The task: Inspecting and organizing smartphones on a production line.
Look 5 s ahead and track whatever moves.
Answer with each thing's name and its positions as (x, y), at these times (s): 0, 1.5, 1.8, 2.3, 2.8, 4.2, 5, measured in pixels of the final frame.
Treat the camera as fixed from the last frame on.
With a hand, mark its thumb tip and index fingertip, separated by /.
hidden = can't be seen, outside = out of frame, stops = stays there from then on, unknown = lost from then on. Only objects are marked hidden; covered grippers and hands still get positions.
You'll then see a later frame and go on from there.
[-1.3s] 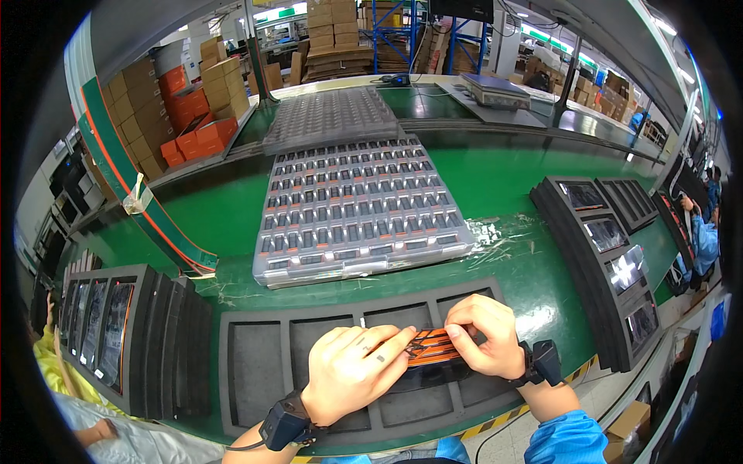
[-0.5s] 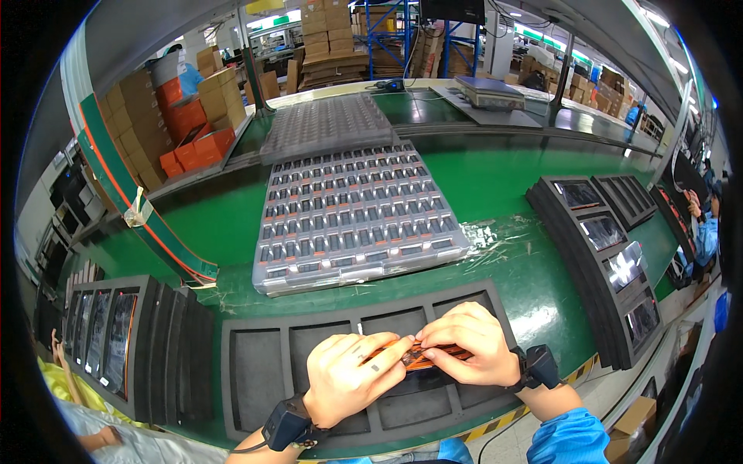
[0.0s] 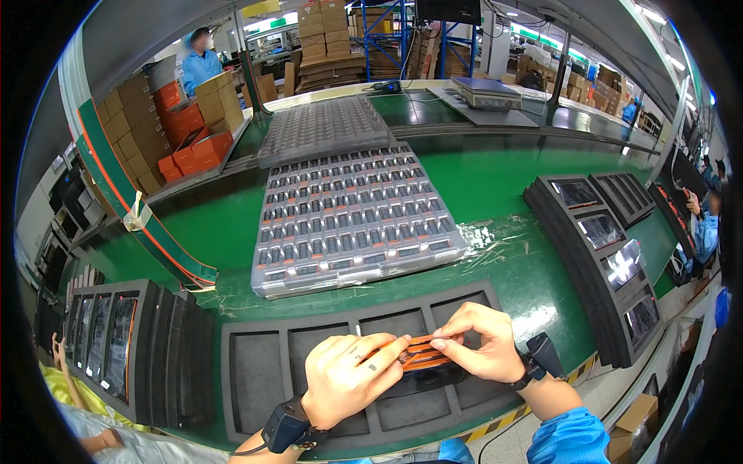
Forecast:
right hand: (436, 343)/(438, 336) (441, 345)/(442, 344) (437, 344)/(442, 341) (423, 371)/(423, 362) (444, 343)/(454, 340) (440, 356)/(450, 348) (443, 366)/(453, 361)

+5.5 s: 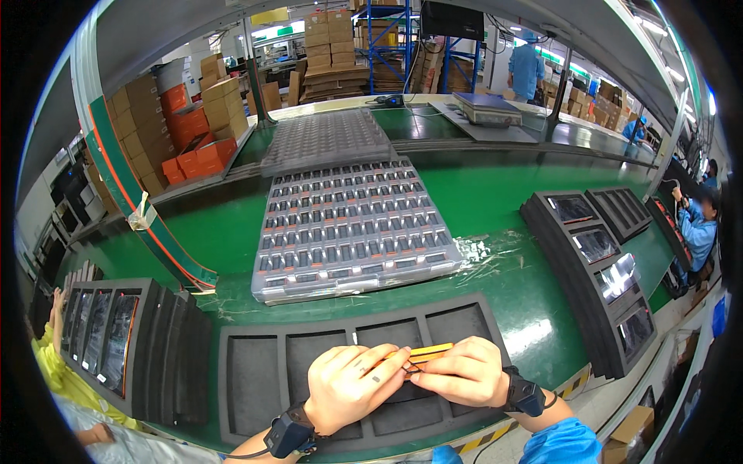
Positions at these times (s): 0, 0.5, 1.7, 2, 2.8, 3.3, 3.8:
right hand: (421, 380)/(412, 379) (418, 362)/(415, 355) (450, 364)/(458, 361) (449, 368)/(457, 366) (454, 370)/(464, 367) (457, 356)/(458, 366) (453, 357)/(456, 368)

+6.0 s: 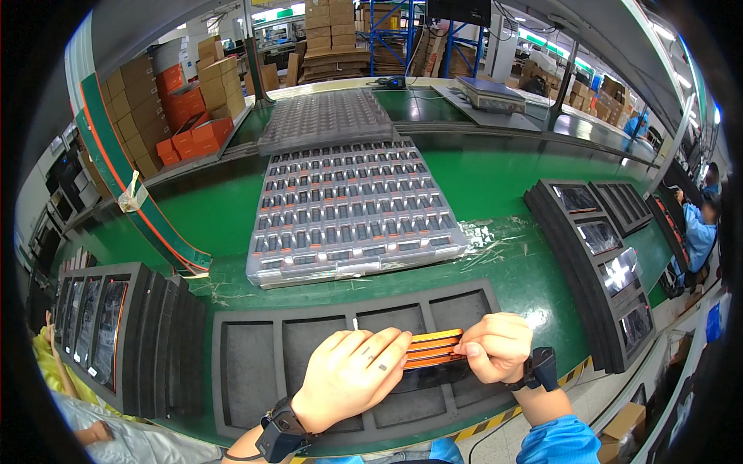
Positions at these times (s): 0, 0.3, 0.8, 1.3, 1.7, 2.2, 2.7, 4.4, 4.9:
right hand: (460, 343)/(467, 348) (466, 345)/(467, 351) (457, 351)/(473, 357) (450, 358)/(469, 363) (448, 360)/(467, 364) (442, 361)/(457, 360) (442, 359)/(455, 358) (446, 351)/(458, 354) (446, 352)/(459, 355)

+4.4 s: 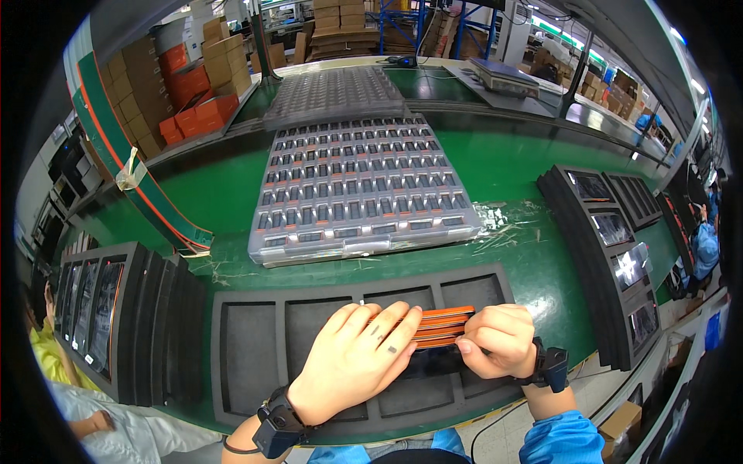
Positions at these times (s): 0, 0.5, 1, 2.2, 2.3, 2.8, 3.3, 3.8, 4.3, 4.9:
stack of orange-edged smartphones: (420, 334) (420, 334) (421, 334) (421, 334) (421, 334) (421, 335) (426, 336) (425, 344) (399, 308) (366, 311)
right hand: (458, 338)/(470, 342) (457, 339)/(471, 343) (458, 339)/(472, 344) (456, 344)/(469, 345) (456, 345)/(469, 346) (457, 344)/(470, 345) (466, 319)/(464, 308) (454, 337)/(430, 305) (472, 280)/(443, 272) (387, 328)/(381, 297)

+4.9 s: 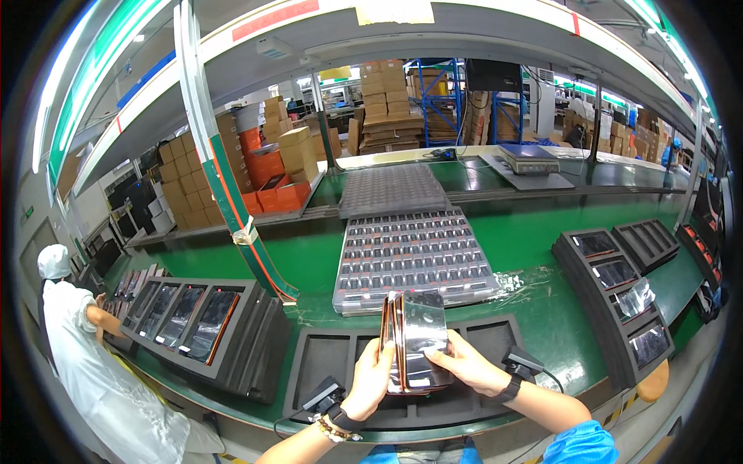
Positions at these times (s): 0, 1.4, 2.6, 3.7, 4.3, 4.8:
stack of orange-edged smartphones: (414, 342) (407, 374) (609, 250) (632, 282) stops
black four-slot foam tray: (406, 377) (406, 377) (603, 253) (630, 284) stops
black four-slot foam tray: (186, 319) (186, 319) (186, 319) (186, 319) (186, 319) (202, 341)
orange-edged smartphone: (141, 305) (141, 305) (141, 305) (141, 305) (141, 305) (149, 330)
orange-edged smartphone: (158, 311) (158, 311) (158, 311) (158, 311) (158, 311) (173, 336)
left hand: (390, 344)/(395, 342) (317, 383)/(312, 372) (334, 379)/(367, 367) (300, 374)/(313, 369) (204, 365)/(191, 351) (273, 404)/(266, 389)
right hand: (428, 350)/(425, 335) (487, 368)/(494, 336) (673, 362)/(671, 340) (662, 360)/(661, 357) unknown

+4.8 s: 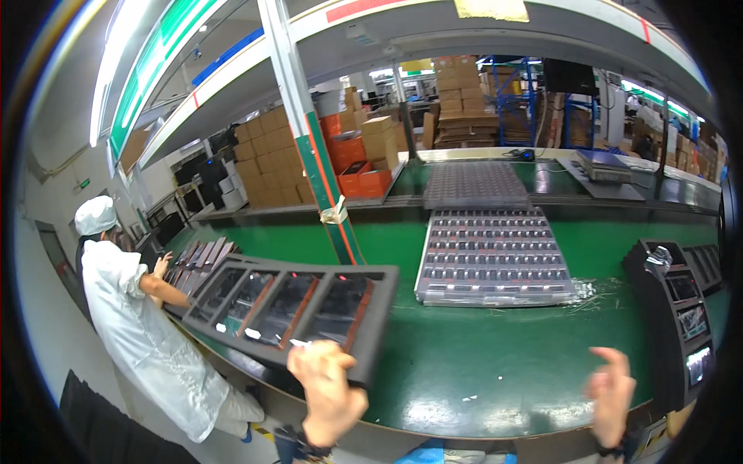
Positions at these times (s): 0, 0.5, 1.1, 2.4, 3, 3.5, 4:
black four-slot foam tray: (279, 310) (404, 360) (484, 368) (478, 372) stops
orange-edged smartphone: (217, 293) (300, 331) (421, 345) (392, 351) (401, 349) (451, 366) (453, 365)
orange-edged smartphone: (245, 302) (358, 351) (456, 361) (452, 368) stops
left hand: (345, 380)/(344, 364) (395, 415)/(397, 411) (382, 409)/(391, 361) (389, 343)/(380, 328) (399, 346)/(397, 321) (443, 369)/(435, 341) (441, 357)/(435, 337)
right hand: (601, 364)/(595, 349) (548, 373)/(535, 364) (573, 351)/(583, 369) (585, 300)/(572, 320) stops

